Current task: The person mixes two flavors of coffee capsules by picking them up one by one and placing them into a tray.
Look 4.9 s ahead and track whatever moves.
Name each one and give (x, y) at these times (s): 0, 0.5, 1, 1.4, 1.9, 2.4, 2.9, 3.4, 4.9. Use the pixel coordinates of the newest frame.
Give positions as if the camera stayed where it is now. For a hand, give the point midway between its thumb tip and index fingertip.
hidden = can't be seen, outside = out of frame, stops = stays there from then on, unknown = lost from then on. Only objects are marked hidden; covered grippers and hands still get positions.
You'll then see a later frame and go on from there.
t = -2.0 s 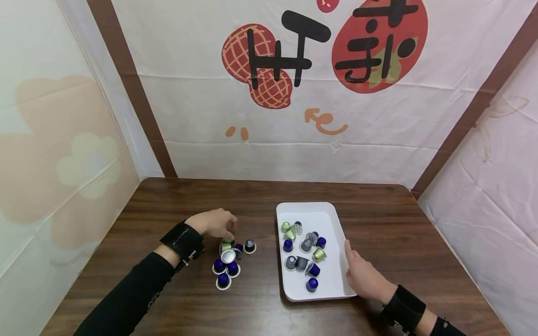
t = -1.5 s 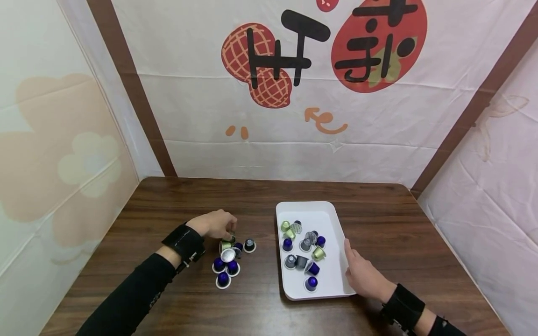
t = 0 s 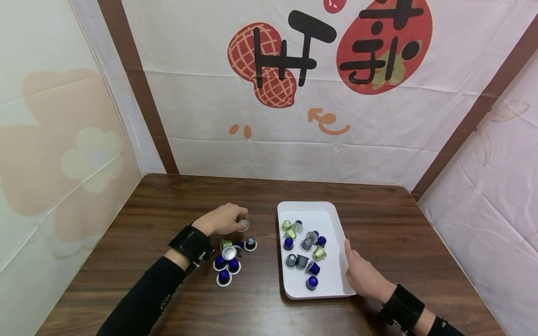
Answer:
light green coffee capsule: (244, 225) (255, 226) (271, 223) (286, 223) (297, 230) (303, 237) (297, 248) stops
left hand: (237, 222) (249, 224) (264, 223) (277, 225) (289, 233) (295, 240) (285, 227) (254, 228) (243, 238)

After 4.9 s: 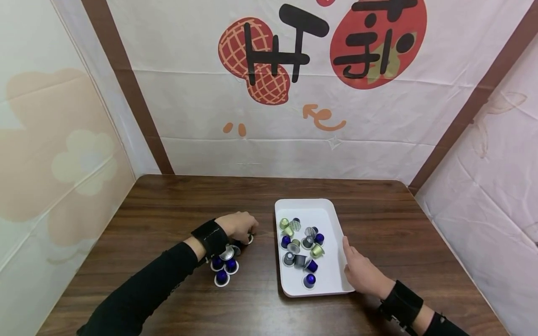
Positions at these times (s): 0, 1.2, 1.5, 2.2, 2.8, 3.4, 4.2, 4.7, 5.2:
dark gray coffee capsule: (250, 237) (265, 223) (281, 219) (299, 217) (306, 220) (301, 230) stops
left hand: (240, 238) (256, 224) (271, 222) (289, 221) (296, 222) (284, 219) (240, 231) (221, 245) (212, 245)

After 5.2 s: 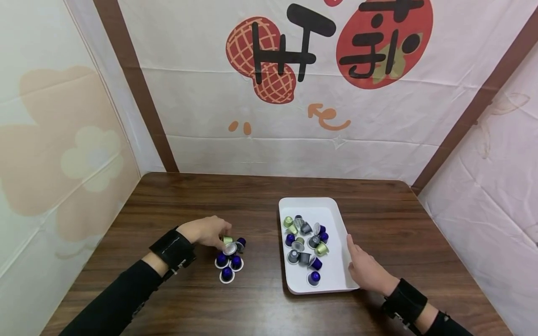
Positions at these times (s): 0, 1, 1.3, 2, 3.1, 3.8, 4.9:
light green coffee capsule: (228, 241) (226, 233) (234, 228) (281, 235) (333, 258) (328, 282) (328, 282)
left hand: (218, 243) (215, 236) (223, 231) (268, 237) (319, 260) (321, 258) (242, 229)

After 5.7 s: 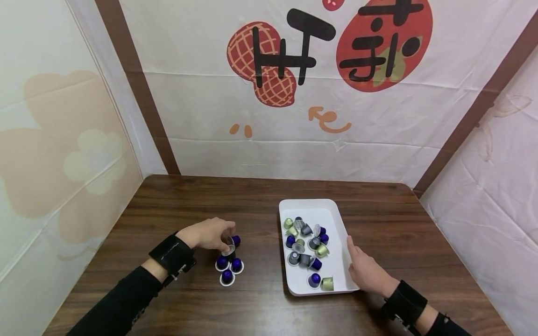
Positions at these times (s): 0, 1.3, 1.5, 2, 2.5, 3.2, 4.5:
dark gray coffee capsule: (229, 248) (229, 245) (228, 244) (225, 237) (231, 230) (259, 223) (323, 249)
left hand: (222, 244) (220, 249) (217, 247) (216, 238) (225, 229) (252, 226) (310, 256)

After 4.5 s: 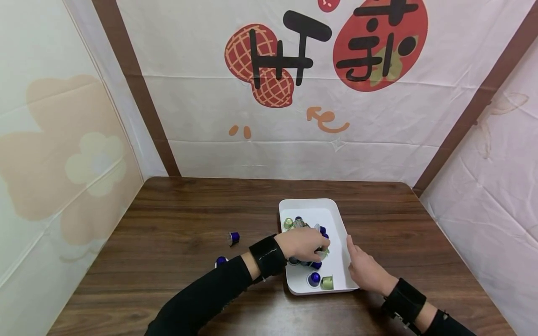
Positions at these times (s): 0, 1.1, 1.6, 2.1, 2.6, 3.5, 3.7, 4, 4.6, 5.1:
dark blue coffee capsule: (235, 238) (235, 238) (235, 238) (235, 238) (235, 237) (235, 235) (240, 234) (250, 231) (274, 230) (295, 236)
left hand: (309, 255) (266, 231) (233, 232) (225, 242) (228, 242) (231, 239) (235, 237) (244, 235) (267, 232) (288, 239)

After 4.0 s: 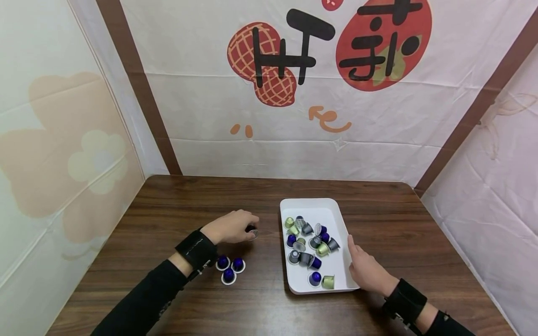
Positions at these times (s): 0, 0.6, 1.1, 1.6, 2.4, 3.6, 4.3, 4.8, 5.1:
dark blue coffee capsule: (251, 230) (275, 229) (296, 235) (317, 246) (332, 268) stops
left hand: (245, 234) (268, 231) (289, 238) (307, 251) (320, 259) (253, 245) (213, 259) stops

